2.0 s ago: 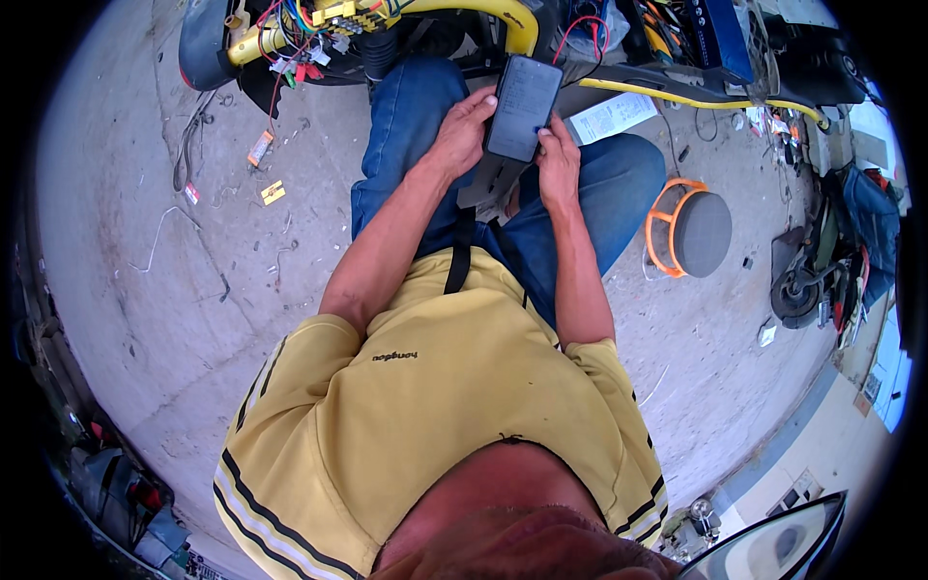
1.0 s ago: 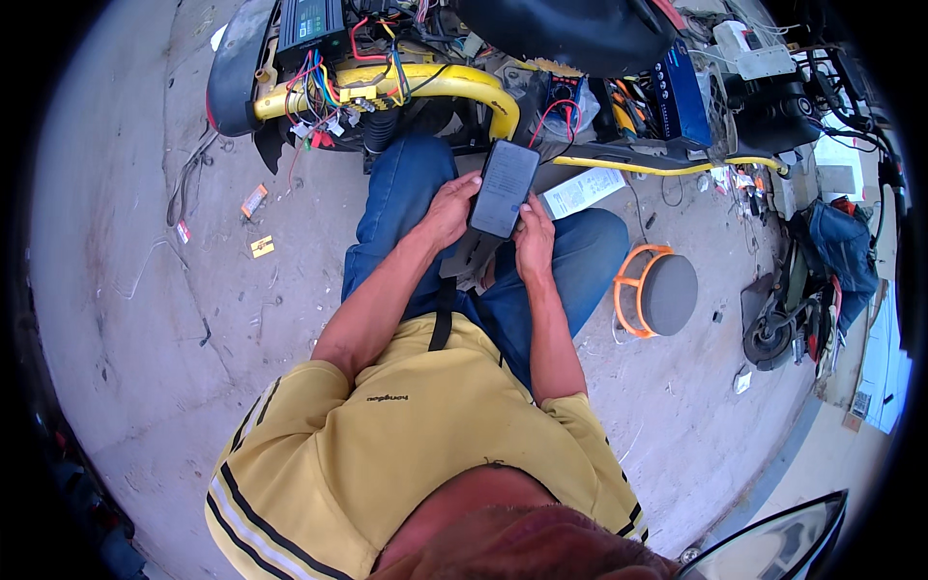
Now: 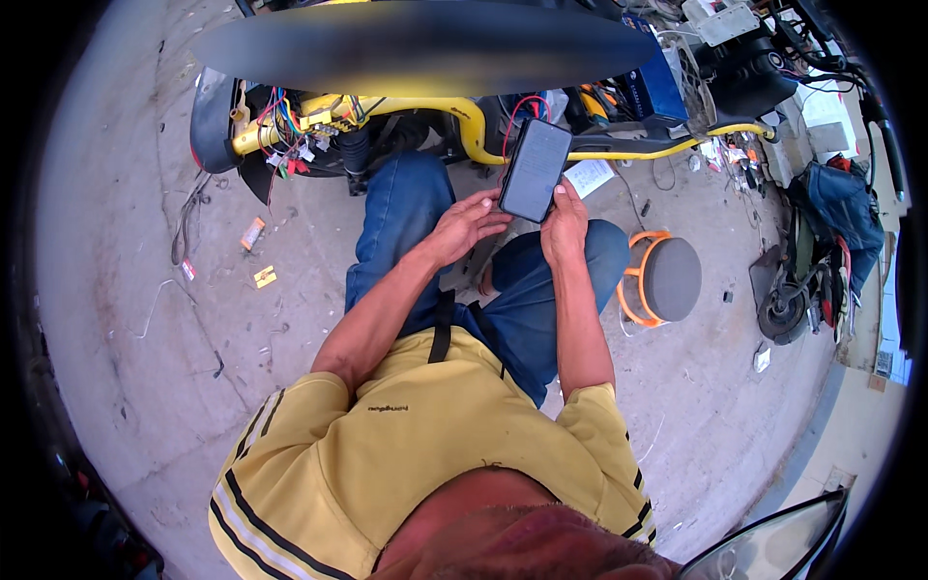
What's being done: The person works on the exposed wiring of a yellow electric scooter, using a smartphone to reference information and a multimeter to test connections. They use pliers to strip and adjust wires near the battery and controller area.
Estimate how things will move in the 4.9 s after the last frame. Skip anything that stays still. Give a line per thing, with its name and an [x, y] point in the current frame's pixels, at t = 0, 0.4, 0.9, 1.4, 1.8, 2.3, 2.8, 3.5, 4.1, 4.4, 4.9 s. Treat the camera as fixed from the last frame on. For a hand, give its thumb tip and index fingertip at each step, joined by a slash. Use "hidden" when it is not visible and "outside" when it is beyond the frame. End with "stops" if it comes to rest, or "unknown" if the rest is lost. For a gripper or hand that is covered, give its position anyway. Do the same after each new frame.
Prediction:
black smartphone: [535, 171] [587, 113] [607, 115] [611, 116] [595, 122] [572, 122] [550, 122] [552, 125] [557, 127] [553, 126] [547, 108]
blue multimeter with test leads: [531, 104] [531, 104] [529, 76] [536, 72] [524, 82] stops
left hand: [491, 202]/[505, 192] [541, 146]/[528, 112] [545, 100]/[523, 62] [540, 97]/[534, 69] [551, 118]/[561, 121] [535, 128]/[549, 123] [514, 127]/[523, 120] [517, 134]/[525, 125] [517, 137]/[528, 127] [516, 138]/[526, 125] [509, 133]/[516, 128]
right hand: [558, 185]/[551, 168] [605, 131]/[601, 118] [618, 137]/[613, 122] [620, 139]/[617, 124] [611, 143]/[605, 125] [591, 143]/[587, 123] [565, 141]/[558, 121] [562, 142]/[559, 128] [571, 140]/[566, 128] [564, 141]/[557, 126] [566, 121]/[561, 110]

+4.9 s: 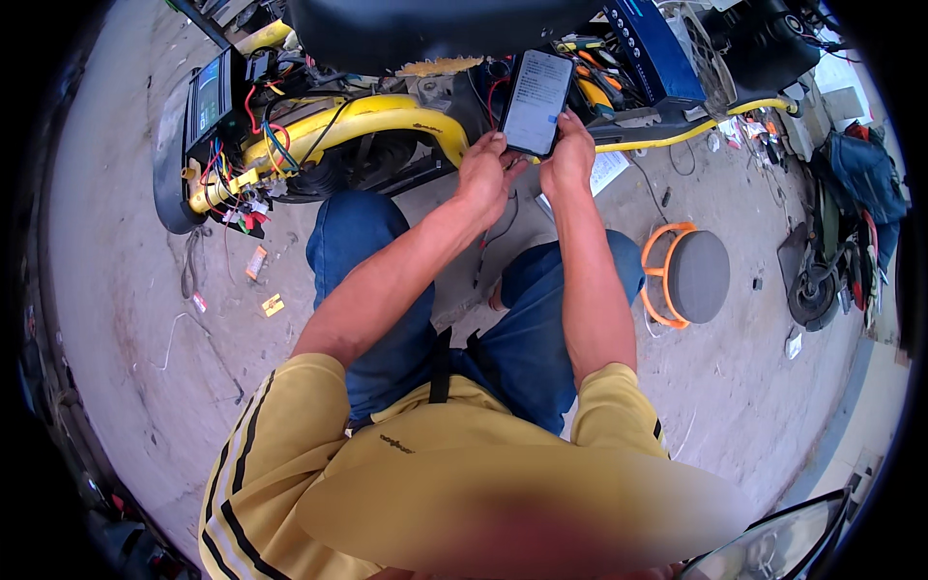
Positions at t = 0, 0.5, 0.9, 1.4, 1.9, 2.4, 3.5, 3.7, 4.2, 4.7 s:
black smartphone: [536, 103] [544, 79] [544, 85] [534, 84] stops
orange-handled pliers: [592, 67] [592, 67] [592, 67] [592, 67] [591, 60] [609, 43] [658, 121] [677, 132] [648, 270] [581, 251]
red and yellow wires with black connector: [261, 72] [261, 72] [261, 72] [261, 72] [261, 72] [261, 72] [261, 72] [261, 72] [261, 72] [278, 54]
left hand: [498, 137]/[507, 128] [519, 114]/[524, 108] [528, 121]/[533, 118] [520, 131]/[520, 122] [532, 163]/[541, 152] [493, 191]/[503, 177] [252, 206]/[262, 192] [222, 124]/[219, 109] [256, 74]/[252, 70] [262, 70]/[263, 74]
right hand: [563, 114]/[556, 102] [574, 100]/[569, 91] [568, 109]/[573, 107] [620, 112]/[633, 98] [609, 83]/[595, 75] [611, 49]/[613, 49] [679, 100]/[673, 109] [697, 130]/[690, 132] [641, 277]/[637, 257] [576, 259]/[561, 208]

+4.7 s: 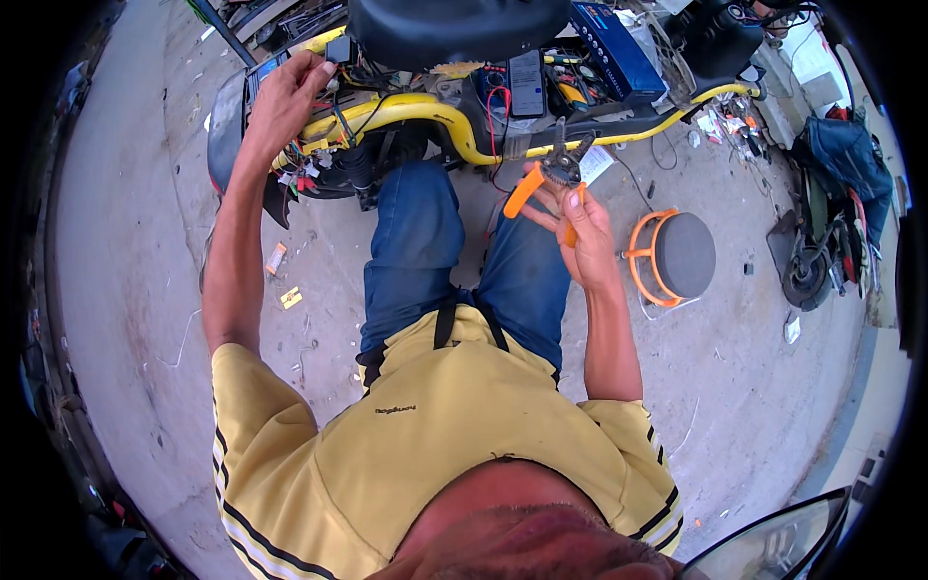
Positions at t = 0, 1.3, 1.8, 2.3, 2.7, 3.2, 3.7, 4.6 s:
orange-handled pliers: [558, 174] [357, 86] [356, 91] [352, 88] [385, 83] [409, 89] stops
red and yellow wires with black connector: [338, 55] [321, 80] [321, 83] [317, 83] [303, 72] [336, 74] [349, 61] [349, 57]
left hand: [327, 65]/[323, 70] [323, 90]/[318, 87] [316, 92]/[318, 87] [312, 94]/[317, 89] [287, 83]/[289, 80] [324, 83]/[341, 78] [357, 70]/[343, 59] [352, 72]/[342, 51]
right hand: [560, 197]/[548, 169] [359, 106]/[362, 113] [362, 113]/[364, 116] [354, 110]/[361, 117] [382, 102]/[379, 94] [401, 104]/[406, 89] [407, 107]/[423, 96] [410, 105]/[419, 113]

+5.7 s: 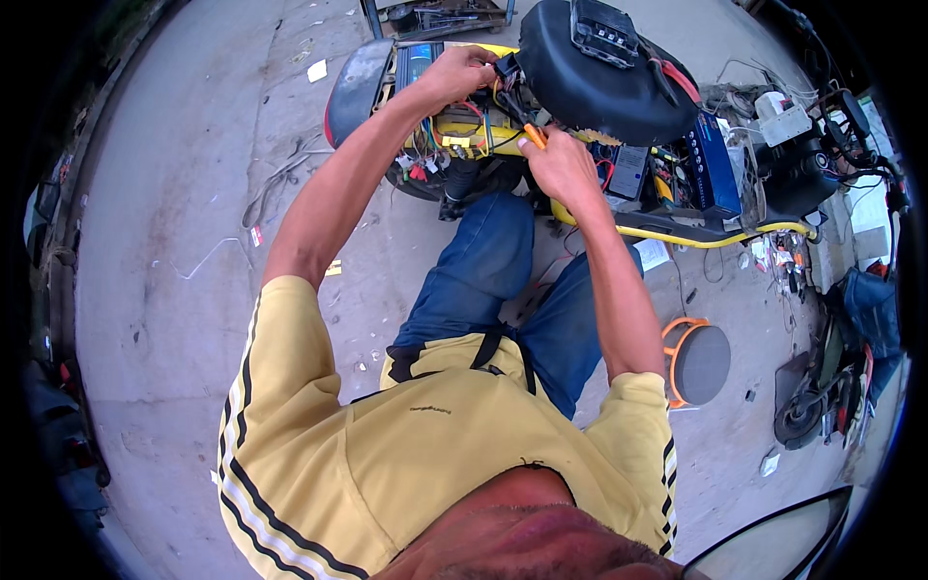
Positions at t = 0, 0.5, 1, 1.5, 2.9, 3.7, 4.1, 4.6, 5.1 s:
orange-handled pliers: [525, 126] [519, 120] [525, 118] [522, 115] [519, 107] [520, 105] [516, 117] stops
red and yellow wires with black connector: [503, 71] [509, 73] [519, 72] [524, 74] [503, 90] stops
left hand: [495, 75]/[498, 65] [514, 77]/[510, 70] [526, 72]/[513, 64] [532, 76]/[516, 73] [498, 98]/[485, 99] [490, 98]/[490, 96] stops
right hand: [526, 143]/[541, 146] [519, 138]/[538, 146] [520, 135]/[544, 145] [517, 129]/[540, 145] [504, 109]/[513, 130] [512, 122]/[519, 140] [504, 114]/[508, 133] stops

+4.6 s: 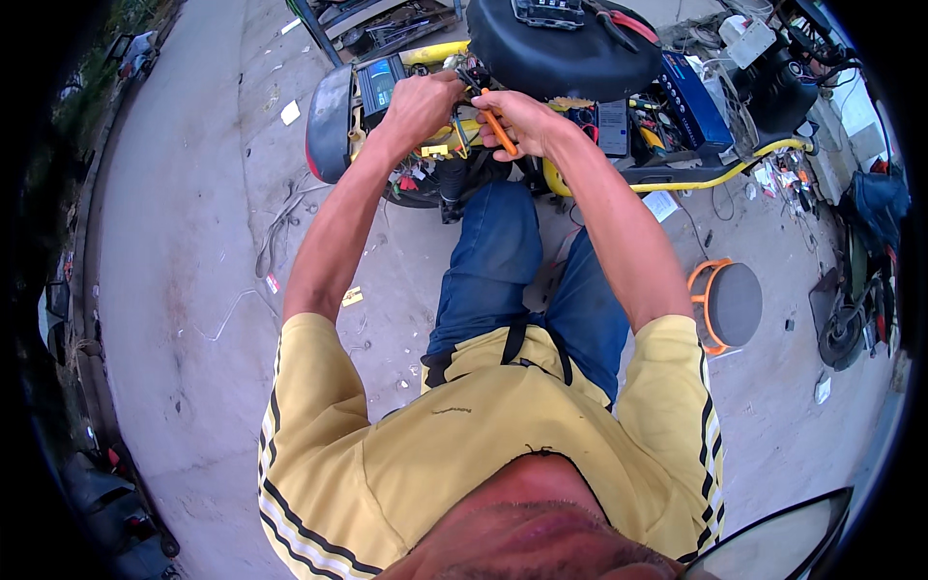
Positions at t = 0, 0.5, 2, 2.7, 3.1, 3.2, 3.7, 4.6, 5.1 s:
orange-handled pliers: [486, 107] [487, 104] [493, 110] [492, 102] [491, 101] [491, 100] [494, 100] [514, 137] [506, 128]
left hand: [454, 95]/[455, 92] [450, 95]/[455, 91] [463, 90]/[459, 84] [458, 92]/[465, 85] [448, 94]/[465, 85] [447, 94]/[464, 86] [444, 99]/[459, 90] [474, 96]/[480, 96] [473, 100]/[478, 98]
right hand: [474, 101]/[484, 121] [475, 105]/[486, 122] [476, 112]/[485, 130] [482, 108]/[494, 124] [480, 106]/[493, 123] [481, 105]/[492, 123] [475, 112]/[490, 124] [513, 159]/[532, 131] [504, 148]/[524, 125]

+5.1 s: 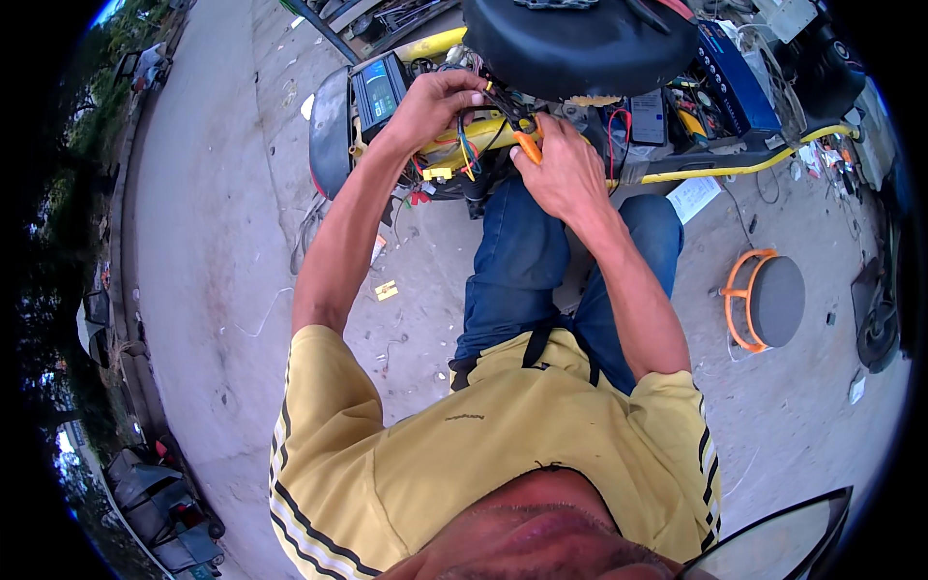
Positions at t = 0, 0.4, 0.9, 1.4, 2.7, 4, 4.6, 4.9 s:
orange-handled pliers: [523, 128] [519, 127] [516, 124] [516, 123] [529, 120] [541, 135] [533, 134] [531, 133]
red and yellow wires with black connector: [486, 88] [485, 90] [490, 98] [488, 96] [515, 103] [499, 88] [508, 102] [507, 101]
left hand: [484, 97]/[489, 93] [479, 98]/[484, 94] [481, 103]/[487, 103] [483, 102]/[488, 101] [517, 105]/[495, 119] [494, 100]/[504, 94] [493, 111]/[504, 106] [490, 108]/[502, 103]
right hand: [522, 151]/[543, 121] [522, 151]/[542, 117] [516, 149]/[537, 115] [519, 148]/[536, 119] [514, 143]/[523, 137] [541, 158]/[567, 125] [526, 155]/[555, 113] [523, 156]/[552, 113]

